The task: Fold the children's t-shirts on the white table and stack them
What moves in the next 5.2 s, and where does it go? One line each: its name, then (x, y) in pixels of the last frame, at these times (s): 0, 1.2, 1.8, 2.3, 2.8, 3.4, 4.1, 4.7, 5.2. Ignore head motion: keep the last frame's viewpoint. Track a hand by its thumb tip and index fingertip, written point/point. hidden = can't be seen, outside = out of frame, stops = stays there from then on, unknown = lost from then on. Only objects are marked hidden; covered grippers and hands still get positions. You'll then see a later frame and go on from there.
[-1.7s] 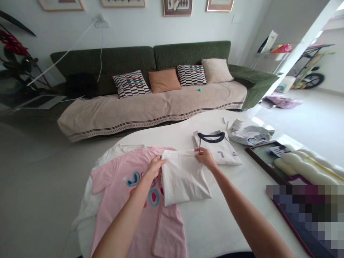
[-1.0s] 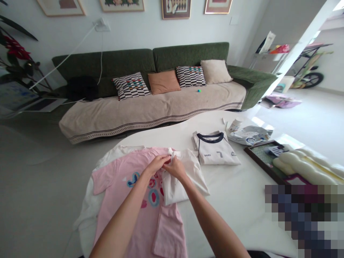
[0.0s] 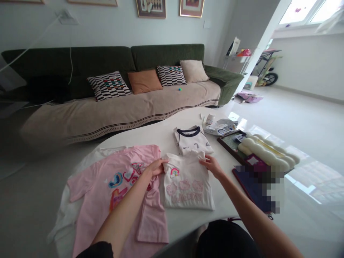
white t-shirt with rainbow and pink print: (188, 181) (189, 182) (192, 174) (193, 141) (194, 140) stops
pink t-shirt with colorful letters: (121, 196) (121, 196) (121, 196) (121, 196) (121, 196) (121, 196) (103, 218) (88, 232) (105, 223)
left hand: (171, 161)/(172, 161) (177, 161)/(174, 164) (178, 153)/(177, 146) (179, 131)/(177, 130) (184, 141)/(182, 133) (184, 151)/(179, 136) (91, 223)/(84, 222) (86, 229)/(87, 218) (87, 196)/(89, 193)
right hand: (200, 161)/(199, 158) (204, 165)/(206, 167) (214, 162)/(210, 153) (203, 132)/(203, 129) (207, 138)/(205, 134) (197, 142)/(197, 134) (148, 189)/(155, 183) (129, 200)/(131, 193) (103, 223)/(99, 221)

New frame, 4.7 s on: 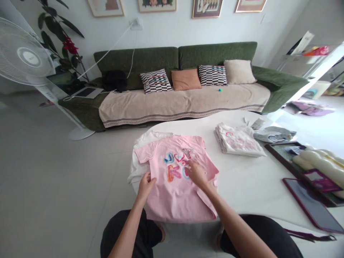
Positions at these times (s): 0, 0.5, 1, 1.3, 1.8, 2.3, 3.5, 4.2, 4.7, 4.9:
pink t-shirt with colorful letters: (177, 174) (185, 175) (184, 173) (185, 171) (194, 180) (203, 184) (210, 123) (199, 110) (200, 132) (195, 137)
left hand: (157, 179)/(154, 172) (155, 158)/(153, 157) (160, 146)/(159, 147) (162, 141)/(161, 144) (161, 135)/(157, 138) (199, 144)/(200, 143) (167, 85)/(165, 85) (163, 67)/(155, 74) (153, 90)/(144, 97) (162, 107)/(159, 108)
right hand: (186, 169)/(186, 166) (169, 178)/(165, 176) (197, 138)/(194, 135) (196, 135)/(197, 138) (222, 131)/(223, 133) (218, 128)/(213, 128) unknown

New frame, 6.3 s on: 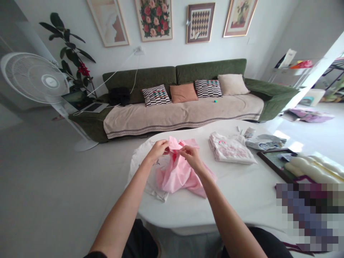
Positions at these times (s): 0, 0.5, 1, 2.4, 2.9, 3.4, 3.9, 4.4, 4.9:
pink t-shirt with colorful letters: (181, 171) (184, 170) (185, 171) (171, 170) (169, 162) (189, 152) (174, 130) (173, 132) (181, 123)
left hand: (171, 142)/(171, 147) (181, 146)/(181, 145) (182, 149)/(181, 147) (142, 147)/(141, 155) (131, 166)/(136, 162) (182, 106)/(180, 109) (178, 77)/(175, 78) (145, 78)/(143, 79) (130, 92)/(132, 95)
right hand: (179, 152)/(180, 155) (184, 139)/(183, 139) (183, 140)/(182, 140) (171, 146)/(169, 142) (185, 127)/(181, 128) (198, 104)/(195, 92) (195, 129)/(194, 115) (200, 111)/(202, 114) (236, 86)/(234, 87)

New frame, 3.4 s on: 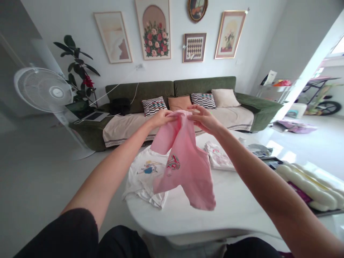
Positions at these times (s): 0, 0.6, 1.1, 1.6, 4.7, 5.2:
pink t-shirt with colorful letters: (184, 158) (171, 139) (171, 140) (178, 133) (193, 186) (193, 189)
left hand: (178, 120)/(177, 121) (175, 99)/(173, 98) (150, 99)/(148, 98) (138, 108)/(138, 110) (163, 152)/(164, 150) (160, 155)/(160, 156)
right hand: (190, 118)/(188, 108) (190, 138)/(189, 126) (193, 123)/(195, 125) (219, 105)/(218, 106) unknown

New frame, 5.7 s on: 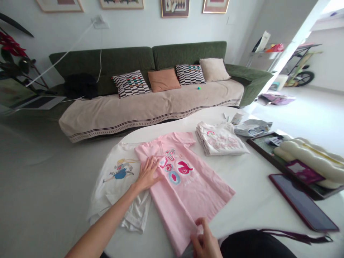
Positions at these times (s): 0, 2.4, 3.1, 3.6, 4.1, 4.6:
pink t-shirt with colorful letters: (183, 183) hidden (172, 178) (173, 181) (176, 186) (177, 190)
right hand: (190, 235)/(193, 229) (185, 145)/(181, 147) (165, 134)/(162, 134) (169, 136)/(166, 131) (209, 206)/(209, 210) (220, 198)/(202, 194)

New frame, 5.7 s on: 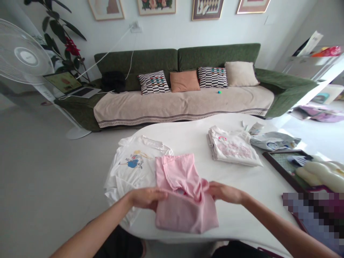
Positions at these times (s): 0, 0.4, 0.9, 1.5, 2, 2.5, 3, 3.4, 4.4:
pink t-shirt with colorful letters: (183, 193) (177, 180) (178, 179) (181, 180) (179, 180) (185, 184) (199, 193) (199, 195) (199, 183)
left hand: (167, 198)/(171, 203) (160, 163)/(163, 162) (158, 168)/(157, 159) (161, 171)/(164, 164) (160, 172)/(154, 164) (166, 170)/(172, 172) (172, 166)/(181, 172) (177, 168)/(175, 166) (181, 156)/(182, 154)
right hand: (205, 192)/(200, 196) (188, 163)/(185, 157) (202, 181)/(199, 179) (205, 189)/(204, 183) (177, 186)/(182, 174) (170, 176)/(169, 171) (218, 180)/(213, 172) (214, 171)/(215, 171) (213, 169)/(212, 160)

